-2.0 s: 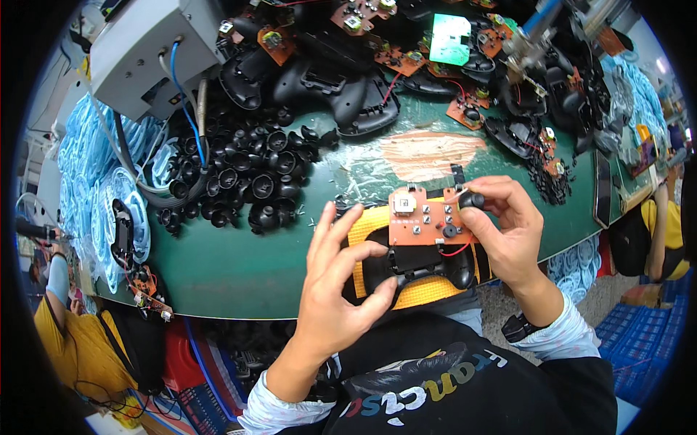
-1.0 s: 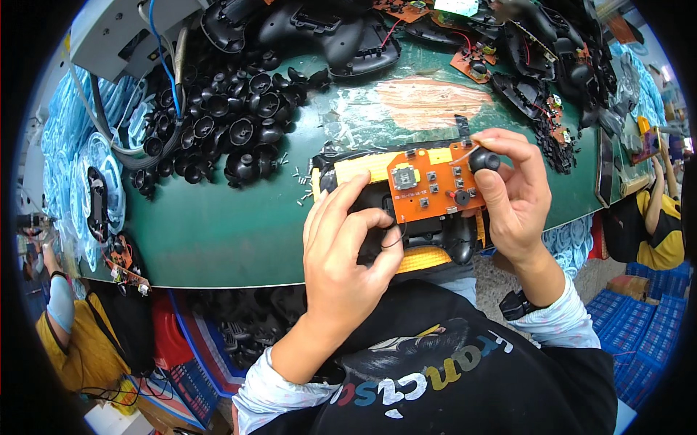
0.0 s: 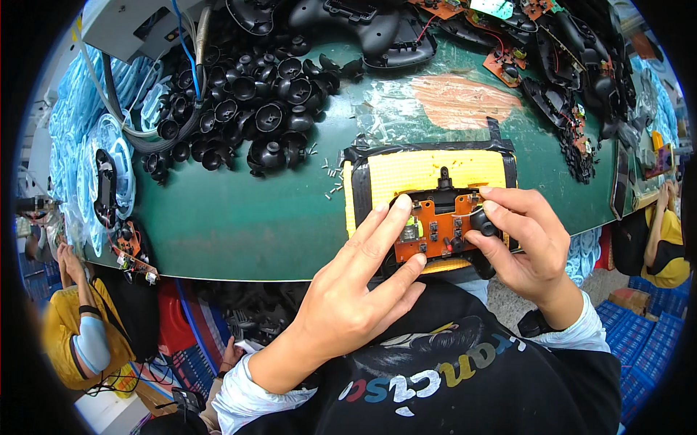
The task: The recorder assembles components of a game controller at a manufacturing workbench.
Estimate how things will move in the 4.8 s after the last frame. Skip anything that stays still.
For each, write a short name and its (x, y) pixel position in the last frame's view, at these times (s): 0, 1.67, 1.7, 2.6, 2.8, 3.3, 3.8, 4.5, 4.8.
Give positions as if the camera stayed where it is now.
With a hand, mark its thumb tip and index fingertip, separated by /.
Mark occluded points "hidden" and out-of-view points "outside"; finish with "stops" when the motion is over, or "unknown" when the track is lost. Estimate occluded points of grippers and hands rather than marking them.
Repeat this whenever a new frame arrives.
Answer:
orange circuit board: (439, 229) (441, 234) (441, 234) (440, 223) (449, 229) (446, 226) (442, 227) (451, 223) (417, 227)
black controller back shell: (441, 259) (442, 260) (442, 260) (449, 249) (453, 268) (452, 263) (465, 241) (475, 242) (444, 234)
left hand: (406, 290)/(422, 259) (396, 281)/(421, 258) (396, 281)/(421, 258) (428, 262)/(415, 210) (434, 251)/(420, 218) (429, 268)/(414, 221) (431, 258)/(415, 222) (429, 234)/(423, 216) (408, 233)/(401, 214)
right hand: (471, 235)/(487, 207) (481, 260)/(493, 230) (480, 261)/(493, 230) (471, 222)/(477, 199) (471, 230)/(483, 183) (471, 253)/(483, 175) (461, 250)/(480, 162) (470, 250)/(496, 136) (567, 172)/(572, 165)

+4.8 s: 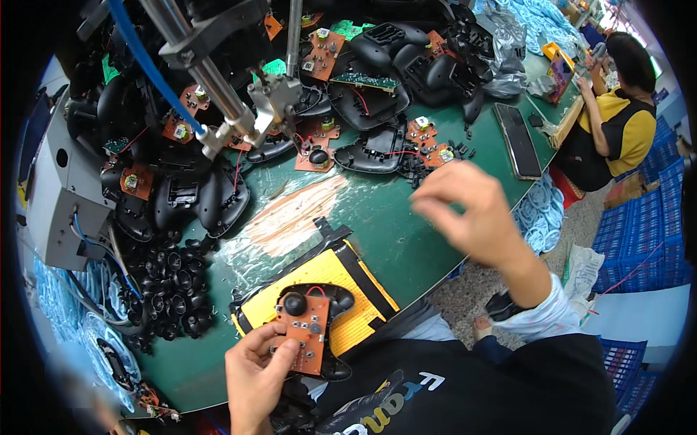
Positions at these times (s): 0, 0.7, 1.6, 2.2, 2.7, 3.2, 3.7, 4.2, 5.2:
orange circuit board: (303, 332) (307, 323) (309, 323) (312, 320) (315, 315) (316, 304) (307, 322) (311, 287) (325, 305)
black controller back shell: (330, 326) (327, 320) (301, 308) (295, 301) (289, 292) (276, 275) (280, 303) (307, 333) (319, 337)
small black plastic switch piece: hidden (448, 186) (342, 310) (344, 308) (342, 305) (345, 304) hidden hidden hidden
left hand: (294, 341)/(290, 326) (308, 342)/(302, 328) (329, 350)/(305, 325) (333, 345)/(310, 318) (329, 336)/(309, 315) (323, 336)/(302, 296) (300, 333)/(304, 310) (309, 350)/(253, 292) (323, 359)/(307, 345)
right hand: (419, 210)/(422, 199) (453, 189)/(459, 183) (348, 315)/(343, 309) (346, 313)/(345, 307) (345, 310)/(343, 304) (348, 316)/(349, 291) (342, 336)/(287, 290) (334, 267)/(308, 234) (353, 294)/(331, 270)

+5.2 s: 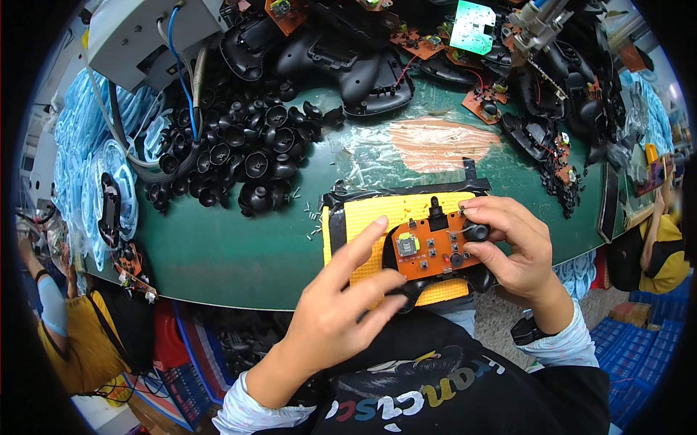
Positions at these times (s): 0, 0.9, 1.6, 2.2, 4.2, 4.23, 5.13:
orange circuit board: (436, 246) (437, 253) (438, 257) (432, 254) (426, 259) stops
black controller back shell: (438, 275) (456, 270) (479, 296) stops
left hand: (397, 303)/(397, 281) (402, 306)/(424, 277) (404, 304)/(432, 278) (397, 302)/(424, 277) (429, 299)/(434, 277) (429, 299)/(433, 277) (405, 299)/(405, 278)
right hand: (467, 247)/(469, 213) (472, 256)/(465, 223) (451, 226)/(434, 197) (462, 279)/(470, 237) (441, 270)/(424, 260) (440, 271)/(424, 261) (581, 102)/(583, 92)

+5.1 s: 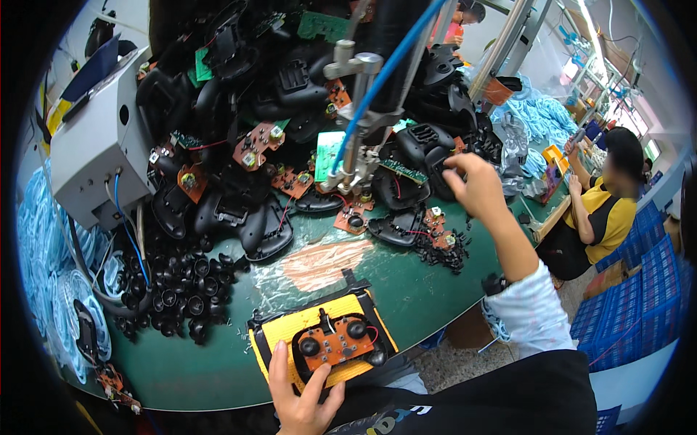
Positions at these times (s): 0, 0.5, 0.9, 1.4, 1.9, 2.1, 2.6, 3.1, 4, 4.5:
black controller front shell: hidden hidden (463, 185) (349, 339) (428, 310) (417, 310) (410, 311) (406, 313) (370, 304) (350, 316)
left hand: (334, 382)/(325, 367) (271, 386)/(270, 379) (271, 347)/(290, 318) (335, 364)/(322, 308) (344, 384)/(345, 372) (380, 355)/(378, 344) (375, 344)/(378, 334) (380, 358)/(381, 346) (308, 375)/(304, 360) (336, 371)/(336, 354)
right hand: (442, 177)/(443, 166) (464, 103)/(466, 91) (511, 196)/(507, 172) (380, 350)/(346, 298) (445, 319)/(414, 299) (430, 317)/(407, 297) (421, 321)/(401, 296) (415, 323)/(397, 297) (383, 336)/(378, 274) (370, 335)/(361, 285)

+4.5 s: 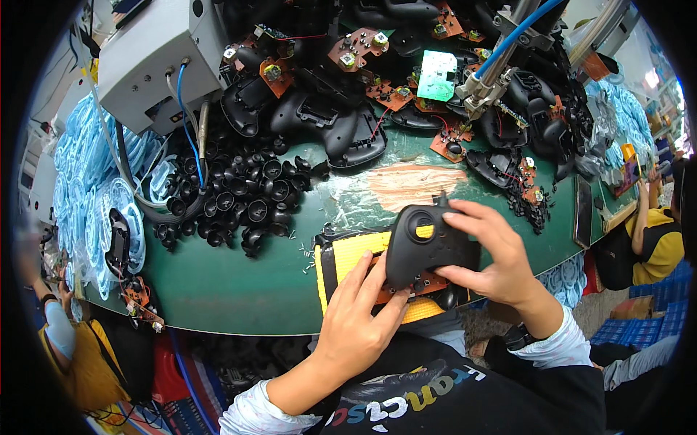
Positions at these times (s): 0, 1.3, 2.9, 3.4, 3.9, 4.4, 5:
black controller back shell: (444, 297) hidden hidden hidden hidden (418, 315) (421, 323)
black controller front shell: (432, 247) (412, 278) (408, 290) (406, 291) (405, 290) (415, 304) (419, 317)
left hand: (398, 308)/(406, 288) (396, 305)/(367, 258) (400, 305)/(376, 262) (395, 326)/(386, 268) (406, 327)/(381, 266) (413, 327)/(401, 289) (421, 332)/(417, 301)
right hand: (447, 273)/(455, 214) (431, 309)/(429, 253) (430, 317)/(421, 260) (431, 312)/(414, 258) (429, 315)/(408, 262) (425, 321)/(424, 287) (428, 329)/(431, 294)

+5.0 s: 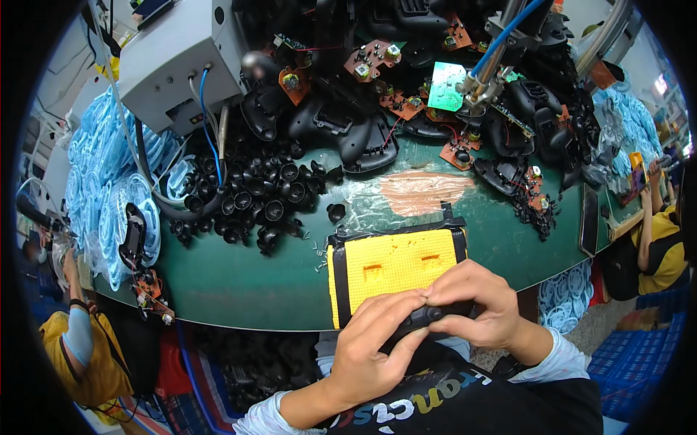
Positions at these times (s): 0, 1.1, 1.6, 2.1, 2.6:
black controller back shell: (425, 322) (403, 301) (413, 249) (408, 271) (411, 275)
black controller front shell: (423, 315) (401, 284) (418, 265) hidden hidden
hanging power screwdriver with blue hose: (506, 38) (506, 38) (506, 38) (534, 23) hidden
left hand: (424, 330)/(421, 299) (380, 323)/(373, 292) (391, 296)/(393, 276) (393, 303)/(430, 276) (401, 305)/(440, 275)
right hand: (431, 327)/(434, 293) (428, 306)/(429, 275) (441, 278)/(446, 258) (572, 28)/(560, 2) unknown

